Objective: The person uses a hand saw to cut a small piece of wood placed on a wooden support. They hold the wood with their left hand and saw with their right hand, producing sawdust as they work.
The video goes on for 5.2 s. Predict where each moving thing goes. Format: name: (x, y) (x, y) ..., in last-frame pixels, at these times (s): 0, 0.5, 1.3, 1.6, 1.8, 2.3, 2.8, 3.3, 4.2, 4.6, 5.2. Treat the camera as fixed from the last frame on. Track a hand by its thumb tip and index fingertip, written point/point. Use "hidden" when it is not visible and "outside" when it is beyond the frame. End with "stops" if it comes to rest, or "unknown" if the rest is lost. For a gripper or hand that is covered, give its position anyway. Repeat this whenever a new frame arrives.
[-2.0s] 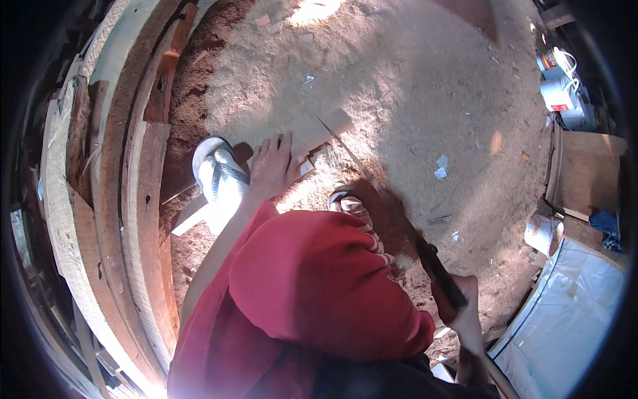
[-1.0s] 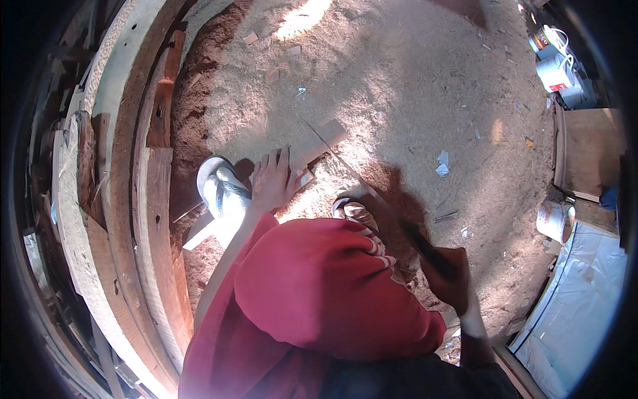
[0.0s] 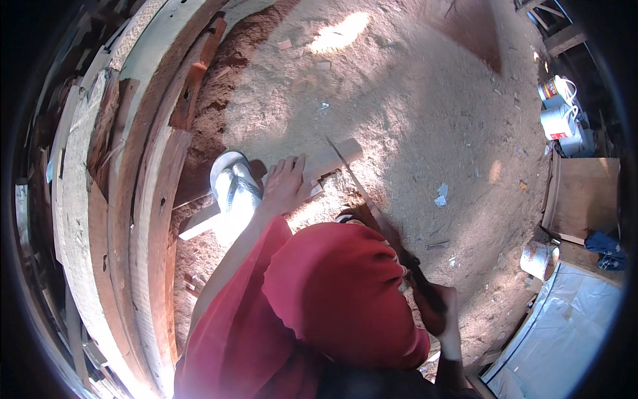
hand saw with black and blue handle: (389, 231) (391, 230) (401, 235) (386, 227) (383, 224) (390, 223) (391, 227) (407, 238) (394, 236) (406, 250) (393, 250)
right hand: (416, 292)/(420, 303) (421, 289)/(422, 299) (434, 295)/(435, 310) (418, 296)/(431, 287) (415, 301)/(432, 300) (421, 297)/(447, 305) (423, 299)/(448, 311) (437, 308)/(460, 319) (398, 301)/(417, 305) (405, 301)/(418, 305) (407, 306)/(418, 308)

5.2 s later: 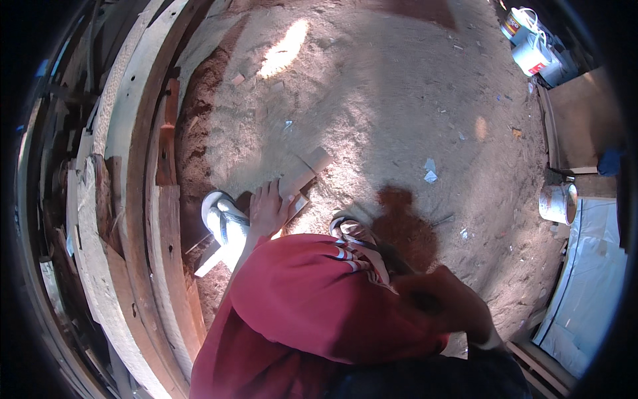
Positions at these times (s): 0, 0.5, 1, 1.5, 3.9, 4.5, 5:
hand saw with black and blue handle: (367, 242) (372, 227) (355, 235) (354, 221) (368, 237) stops
right hand: (395, 296)/(408, 296) (398, 283)/(407, 283) (380, 295)/(387, 294) (383, 280)/(397, 284) (389, 295)/(412, 297) (388, 294)/(405, 295) (400, 292)/(426, 299)

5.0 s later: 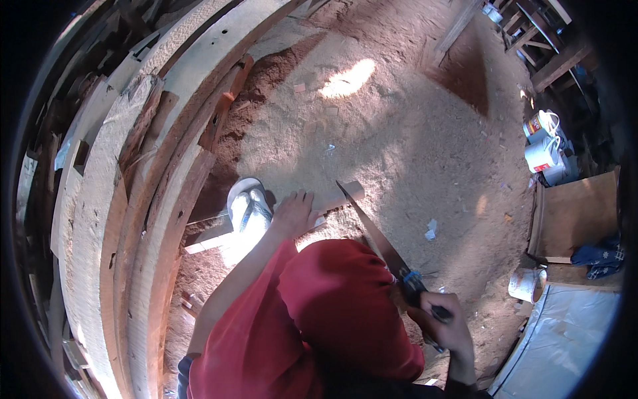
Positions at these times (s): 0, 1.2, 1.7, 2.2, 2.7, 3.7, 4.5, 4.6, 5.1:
hand saw with black and blue handle: (393, 259) (384, 259) (389, 249) (380, 255) (388, 274) (394, 247) (394, 271) (398, 269) (400, 253)
right hand: (408, 312)/(429, 320) (401, 314)/(420, 321) (409, 310)/(428, 318) (394, 310)/(412, 317) (396, 325)/(401, 323) (389, 307)/(393, 306) (402, 315)/(412, 318) (405, 319)/(416, 322) (400, 304)/(405, 310)

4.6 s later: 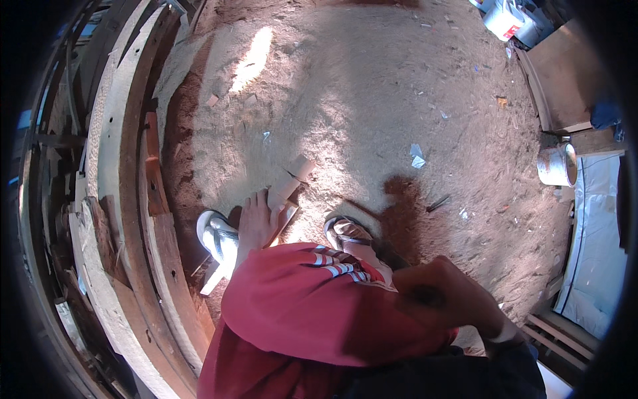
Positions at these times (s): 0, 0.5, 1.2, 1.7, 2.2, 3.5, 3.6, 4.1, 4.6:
hand saw with black and blue handle: (359, 241) (350, 224) (355, 226) (345, 228) (362, 230) (329, 228) (339, 227) (309, 211) (299, 209)
left hand: (280, 207)/(265, 191) (292, 202)/(276, 186) (294, 200)/(277, 188) (294, 199)/(277, 187) (299, 196)/(283, 182) (297, 198)/(280, 181) (302, 197)/(285, 180) (304, 189)/(288, 174) (302, 190)/(288, 175)
right hand: (389, 299)/(406, 296) (372, 284)/(386, 286) (395, 276)/(423, 278) (391, 286)/(420, 293) (424, 290)/(452, 301) (396, 283)/(424, 289) (402, 279)/(431, 289) (395, 264)/(419, 271) (395, 259)/(420, 269)

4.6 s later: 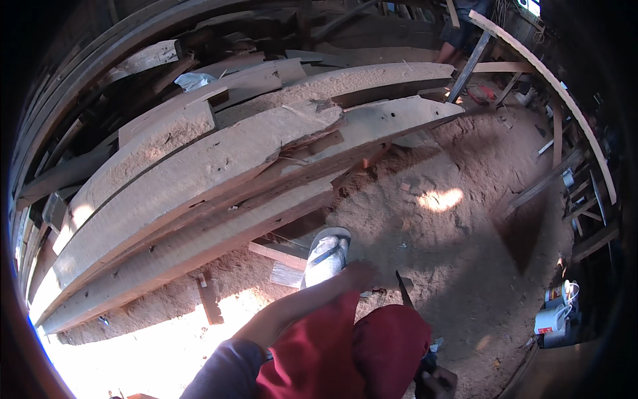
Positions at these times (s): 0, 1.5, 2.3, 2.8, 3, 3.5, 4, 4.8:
hand saw with black and blue handle: (411, 307) (414, 351) (411, 342) (419, 353) (418, 337) (423, 335) (414, 355) (408, 348)
right hand: (425, 371)/(431, 384) (403, 391)/outside (394, 380)/(394, 385) (406, 393)/outside (399, 376)/(400, 385) (407, 372)/(408, 379) (401, 393)/outside (399, 391)/outside

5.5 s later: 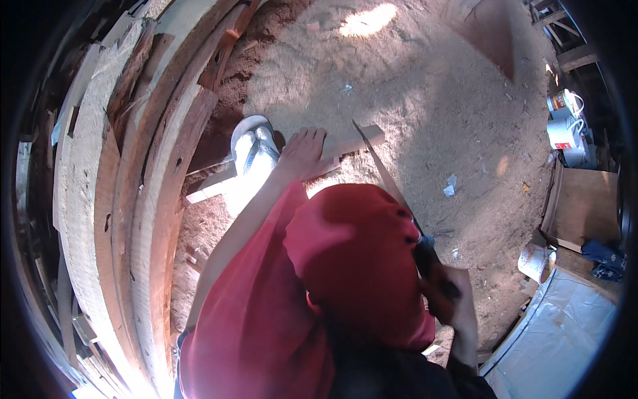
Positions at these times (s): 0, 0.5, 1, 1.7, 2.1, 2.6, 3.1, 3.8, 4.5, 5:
hand saw with black and blue handle: (411, 217) (411, 211) (407, 207) (402, 204) (409, 210) (408, 203) (404, 208) (406, 210) (417, 241) (421, 228)
left hand: (335, 160)/(324, 134) (233, 350)/(185, 231) (244, 362)/(254, 298) (257, 361)/(301, 276) (305, 337)/(358, 253) (309, 351)/(365, 263) (278, 115)/(280, 99) (313, 74)/(318, 57) (327, 135)/(328, 108) (322, 160)/(316, 136)
right hand: (423, 284)/(438, 292) (416, 268)/(432, 279) (415, 275)/(430, 278) (411, 266)/(430, 276) (414, 279)/(429, 286) (423, 281)/(430, 277) (416, 278)/(420, 269) (414, 271)/(422, 277) (410, 300)/(419, 309) (413, 294)/(418, 300)

